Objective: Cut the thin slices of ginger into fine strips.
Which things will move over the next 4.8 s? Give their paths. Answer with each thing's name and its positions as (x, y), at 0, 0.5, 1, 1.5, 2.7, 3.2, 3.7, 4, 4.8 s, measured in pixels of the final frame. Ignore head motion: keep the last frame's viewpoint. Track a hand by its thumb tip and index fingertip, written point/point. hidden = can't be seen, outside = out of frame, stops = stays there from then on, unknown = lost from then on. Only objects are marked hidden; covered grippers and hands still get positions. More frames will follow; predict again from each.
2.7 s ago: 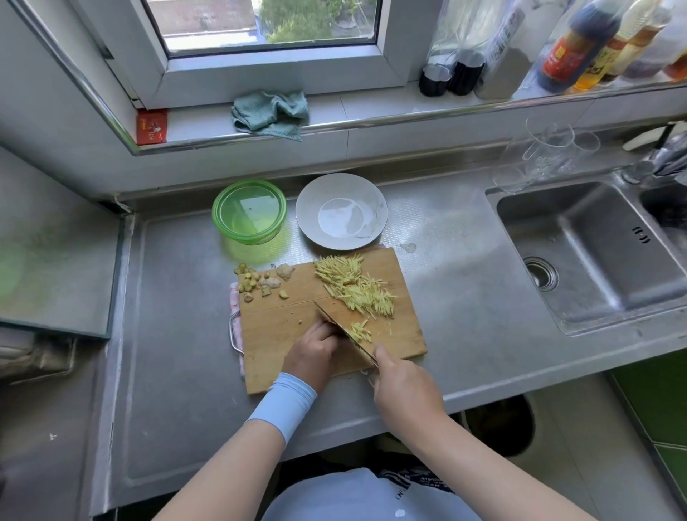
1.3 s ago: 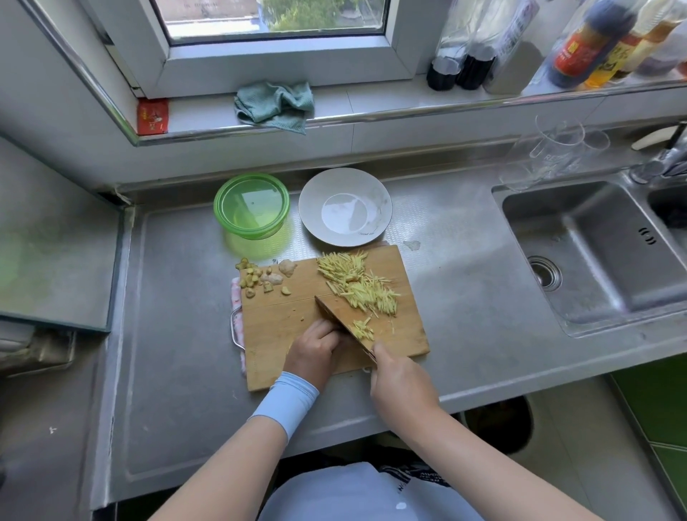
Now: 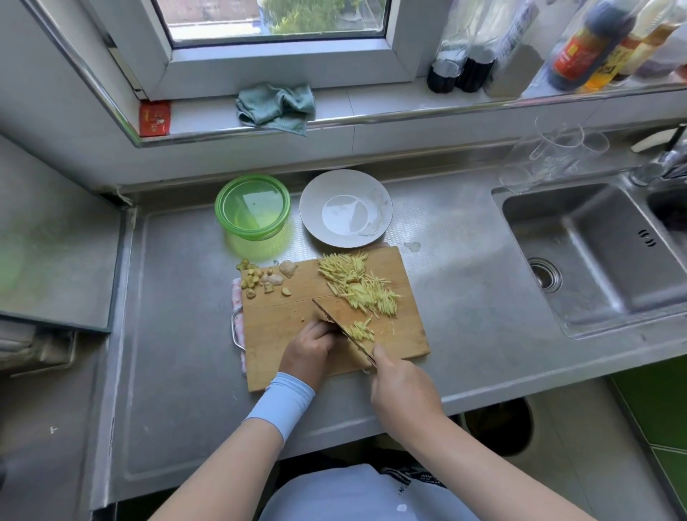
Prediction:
right hand: (382, 368)/(372, 346) (377, 364)/(369, 342) (374, 364)/(368, 351) (377, 366)/(369, 342) (369, 359)/(365, 338) (374, 364)/(367, 345) (371, 363)/(367, 344) (376, 370)/(367, 349) (363, 369)/(363, 344)

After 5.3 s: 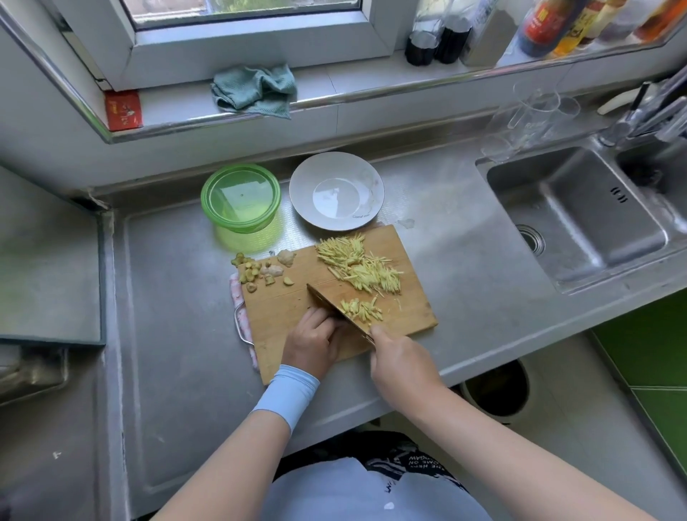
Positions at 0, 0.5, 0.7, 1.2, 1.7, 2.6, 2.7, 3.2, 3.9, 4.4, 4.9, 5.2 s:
kitchen cleaver: (338, 312) (342, 315) (338, 309) (337, 311) (328, 312) (328, 315) (330, 318) (329, 315) (328, 313) (327, 316) (317, 319) (322, 321)
left hand: (340, 320)/(338, 325) (341, 320)/(341, 323) (342, 323)/(343, 325) (337, 328)/(336, 331) (331, 334)/(335, 332) (331, 333)/(335, 331) (331, 333)/(336, 332) (330, 328)/(332, 330) (328, 326)/(328, 326) (329, 333)/(329, 334) (321, 340)/(327, 336) (322, 339)/(327, 336)
right hand: (378, 345)/(374, 336) (384, 348)/(374, 330) (379, 343)/(374, 338) (380, 343)/(375, 341) (374, 345)/(363, 332) (370, 346)/(362, 328) (373, 349)/(364, 333) (371, 350)/(364, 338) (370, 345)/(363, 328) (369, 347)/(361, 325) (371, 353)/(353, 325) (369, 353)/(356, 339)

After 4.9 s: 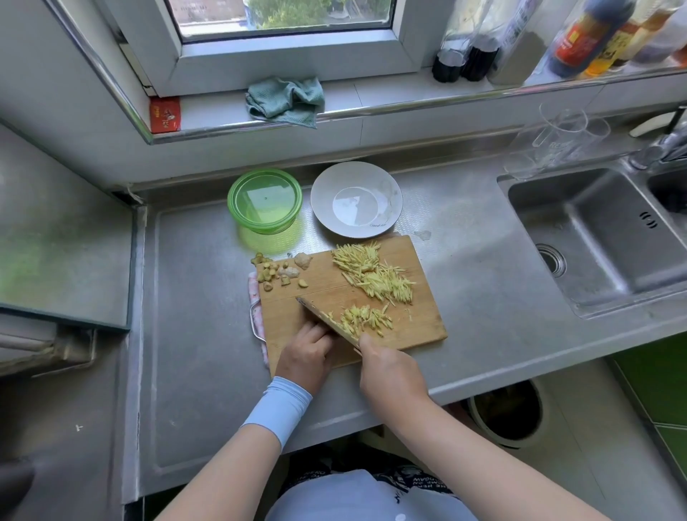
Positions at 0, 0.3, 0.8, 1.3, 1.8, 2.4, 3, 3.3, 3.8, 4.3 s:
left hand: (330, 343)/(336, 339) (331, 341)/(336, 339) (333, 341)/(337, 338) (330, 345)/(338, 335) (332, 338)/(335, 338) (332, 337)/(335, 336) (333, 336)/(336, 336) (334, 337)/(336, 337) (330, 341)/(332, 342) (319, 353)/(330, 343)
right hand: (377, 359)/(362, 331) (376, 359)/(364, 344) (375, 360)/(364, 338) (379, 368)/(371, 359) (372, 360)/(366, 346) (374, 359)/(365, 341) (369, 356)/(361, 337) (370, 358)/(362, 347) (367, 353)/(359, 342) (375, 365)/(360, 355)

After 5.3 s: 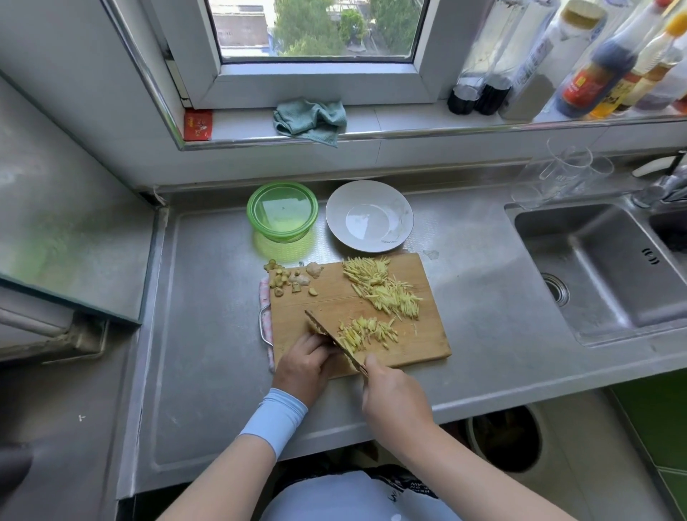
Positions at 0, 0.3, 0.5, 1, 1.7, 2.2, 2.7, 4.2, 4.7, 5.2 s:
kitchen cleaver: (334, 341) (326, 328) (325, 326) (335, 331) (330, 340) (325, 335) (332, 341) (319, 334) (318, 331) (320, 338)
left hand: (333, 349)/(336, 349) (335, 351)/(335, 352) (335, 349)/(334, 351) (335, 349)/(334, 352) (329, 352)/(331, 351) (330, 353)/(332, 353) (330, 352)/(332, 352) (324, 356)/(328, 355) (323, 357)/(325, 358) (320, 361)/(325, 358)
right hand: (376, 378)/(367, 369) (367, 366)/(359, 356) (368, 365)/(360, 356) (367, 360)/(368, 360) (372, 378)/(365, 372) (367, 373)/(361, 367) (373, 380)/(366, 370) (362, 372)/(356, 366) (357, 368)/(353, 362) (362, 376)/(356, 371)

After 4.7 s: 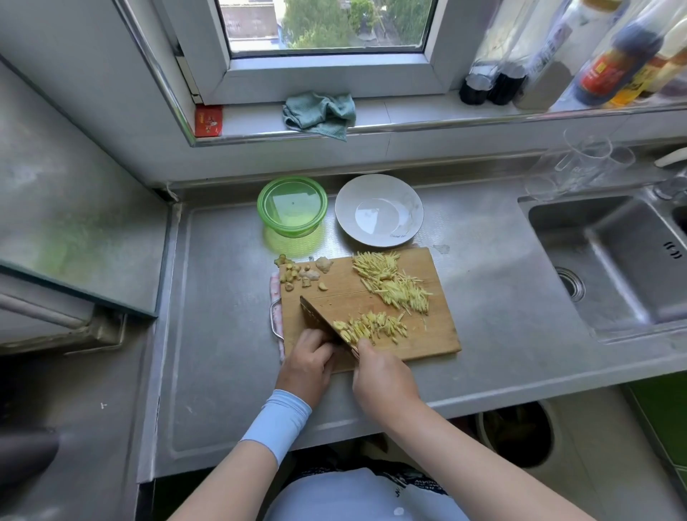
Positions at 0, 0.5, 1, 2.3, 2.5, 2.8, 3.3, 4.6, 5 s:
kitchen cleaver: (326, 324) (328, 331) (329, 333) (334, 338) (330, 333) (337, 345) (339, 345) (326, 341) (329, 344)
left hand: (332, 350)/(334, 351) (328, 354)/(333, 351) (330, 354)/(334, 349) (329, 352)/(332, 352) (331, 353)/(333, 352) (329, 351)/(332, 351) (327, 352)/(331, 352) (323, 355)/(329, 356) (322, 359)/(331, 350)
right hand: (365, 361)/(361, 356) (370, 369)/(364, 364) (373, 372)/(366, 366) (375, 378)/(370, 375) (370, 370)/(366, 368) (378, 383)/(375, 385) (381, 383)/(377, 386) (368, 378)/(363, 373) (373, 383)/(367, 379)

